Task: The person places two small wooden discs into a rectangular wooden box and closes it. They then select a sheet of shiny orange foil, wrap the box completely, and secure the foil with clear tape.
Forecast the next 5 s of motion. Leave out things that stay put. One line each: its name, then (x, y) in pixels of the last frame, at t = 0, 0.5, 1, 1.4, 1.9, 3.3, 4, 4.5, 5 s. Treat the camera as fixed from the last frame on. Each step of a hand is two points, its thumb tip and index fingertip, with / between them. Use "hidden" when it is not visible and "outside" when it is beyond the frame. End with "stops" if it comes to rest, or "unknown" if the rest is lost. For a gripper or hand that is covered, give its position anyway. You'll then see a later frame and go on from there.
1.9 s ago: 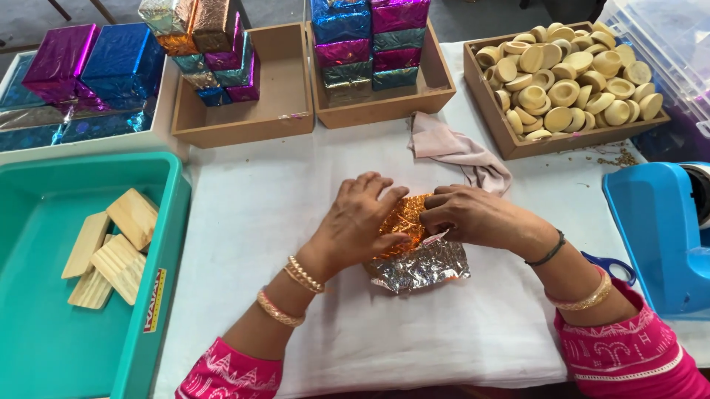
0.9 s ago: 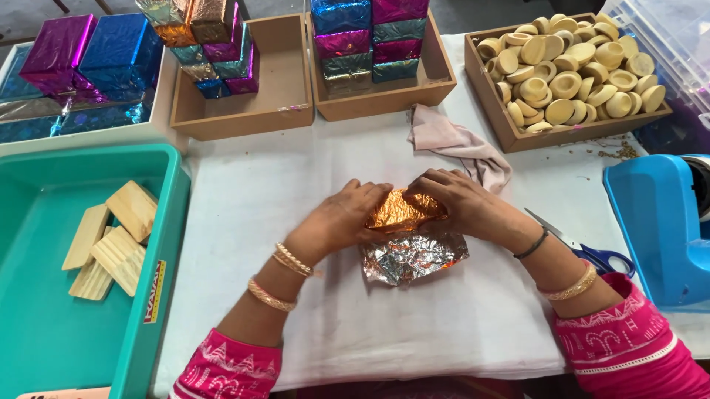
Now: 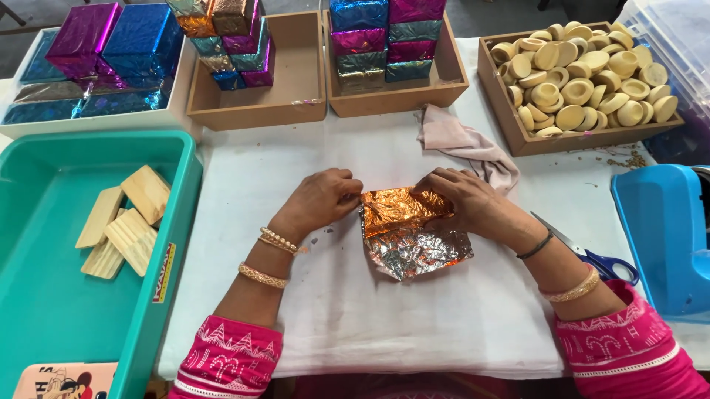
left hand: (359, 200)/(350, 197) (366, 203)/(373, 195) (369, 204)/(370, 194) (356, 202)/(348, 202) (363, 207)/(361, 212) (403, 232)/(409, 184) (401, 234)/(405, 185) stops
right hand: (421, 230)/(417, 194) (426, 230)/(419, 195) (426, 231)/(418, 197) (427, 232)/(419, 199) (425, 231)/(418, 197) (436, 232)/(417, 197) (475, 188)/(466, 185) (435, 289)/(424, 247) (441, 241)/(429, 222)

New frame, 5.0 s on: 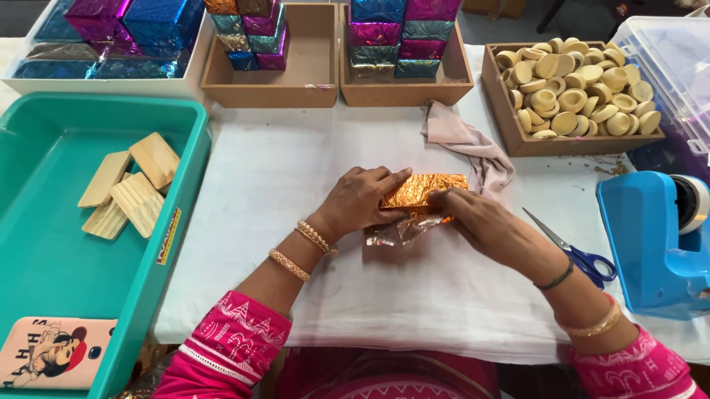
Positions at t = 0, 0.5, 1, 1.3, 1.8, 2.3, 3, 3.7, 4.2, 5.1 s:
left hand: (402, 214)/(410, 169) (387, 201)/(405, 181) (393, 238)/(392, 200) (383, 188)/(378, 180) (412, 215)/(415, 207) (416, 223)/(428, 194) (416, 219)/(429, 190) (415, 227)/(424, 189) (409, 223)/(424, 186) (408, 223)/(424, 186)
right hand: (445, 222)/(434, 204) (447, 189)/(458, 183) (446, 185)/(459, 181) (446, 185)/(460, 181) (446, 185)/(461, 180) (456, 182)/(464, 169) (456, 187)/(461, 175) (480, 177)/(480, 169) outside (708, 262)/outside

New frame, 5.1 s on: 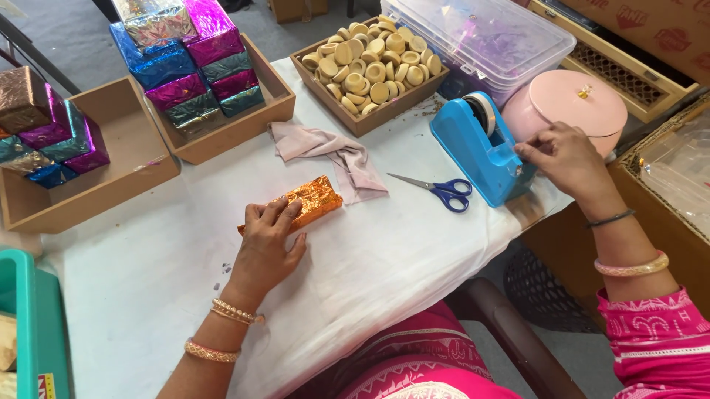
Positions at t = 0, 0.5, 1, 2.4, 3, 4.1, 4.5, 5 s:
box wrapped in shiny orange foil: (294, 207) (295, 208) (294, 208) (299, 215) (302, 212) (304, 206) (263, 139) (255, 140)
piece of clear tape: (511, 142) (521, 134) (537, 163) (294, 195) (305, 199) hidden hidden hidden
left hand: (304, 239)/(298, 201) (303, 239)/(299, 202) (302, 239)/(297, 202) (307, 240)/(302, 206) (305, 242)/(302, 203) (309, 231)/(288, 186) (284, 171)/(243, 149) (275, 155)/(222, 130)
right hand: (519, 148)/(529, 148) (534, 144)/(536, 144) (540, 167)/(550, 162) (298, 195)/(301, 191) (304, 199)/(301, 180) (307, 153)/(308, 170) (322, 87)/(313, 89) (273, 152)/(259, 128)

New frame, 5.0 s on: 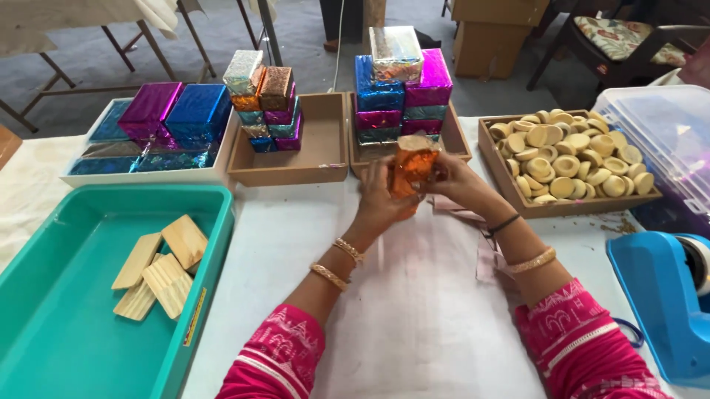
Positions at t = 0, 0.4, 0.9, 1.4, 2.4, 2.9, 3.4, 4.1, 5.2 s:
box wrapped in shiny orange foil: (412, 173) (405, 193) (403, 197) (401, 200) (397, 196) (399, 198) (401, 200) (407, 201) (401, 200)
left hand: (423, 193)/(390, 155) (413, 186)/(406, 165) (402, 179)/(397, 178) (399, 176)/(397, 175) (391, 186)/(375, 186) (395, 177)/(387, 177) (396, 184)/(394, 180) (388, 201)/(396, 194) (398, 196)/(403, 177)
right hand: (421, 188)/(418, 163) (415, 203)/(409, 180) (412, 184)/(418, 170) (404, 181)/(415, 161) (401, 182)/(412, 163) (399, 181)/(404, 160) (408, 176)/(408, 158) (407, 171)/(405, 169) (408, 188)/(409, 180)

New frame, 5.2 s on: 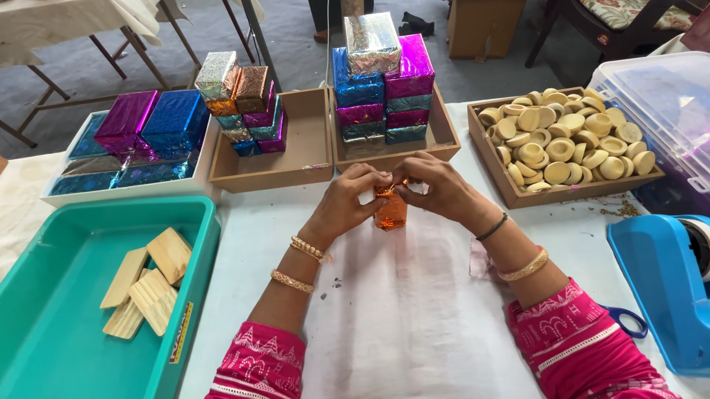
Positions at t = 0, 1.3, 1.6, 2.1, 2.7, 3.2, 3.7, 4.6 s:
piece of clear tape: hidden hidden outside outside outside outside (603, 295) (392, 175)
right hand: (396, 191)/(396, 183) outside outside outside outside outside (606, 300)/(613, 298) (390, 171)/(401, 175)

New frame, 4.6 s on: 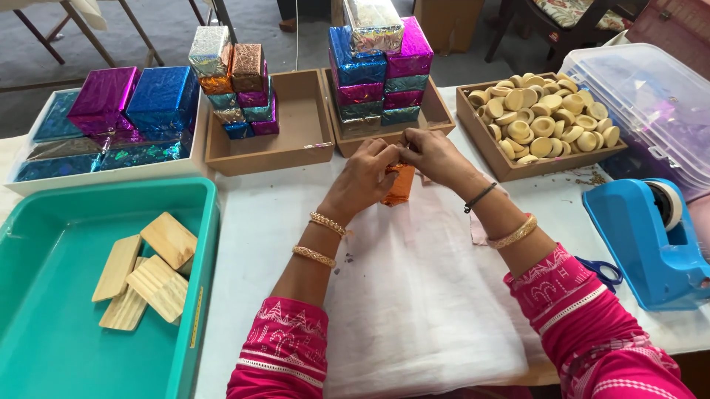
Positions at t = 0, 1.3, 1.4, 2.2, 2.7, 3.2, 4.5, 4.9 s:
box wrapped in shiny orange foil: (398, 181) (394, 174) (384, 164) stops
left hand: (396, 176)/(397, 159) (396, 175)/(393, 137) (390, 165)/(382, 131) (380, 173)/(379, 148) (390, 168)/(384, 142) (393, 164)/(387, 142) (389, 161)/(382, 142) (387, 161)/(381, 143)
right hand: (398, 147)/(407, 151) (408, 161)/(410, 147) (417, 155)/(419, 149) (389, 177)/(392, 147) (407, 148)/(401, 135) (409, 146)/(405, 143) (405, 171)/(413, 150) (404, 168)/(409, 151)

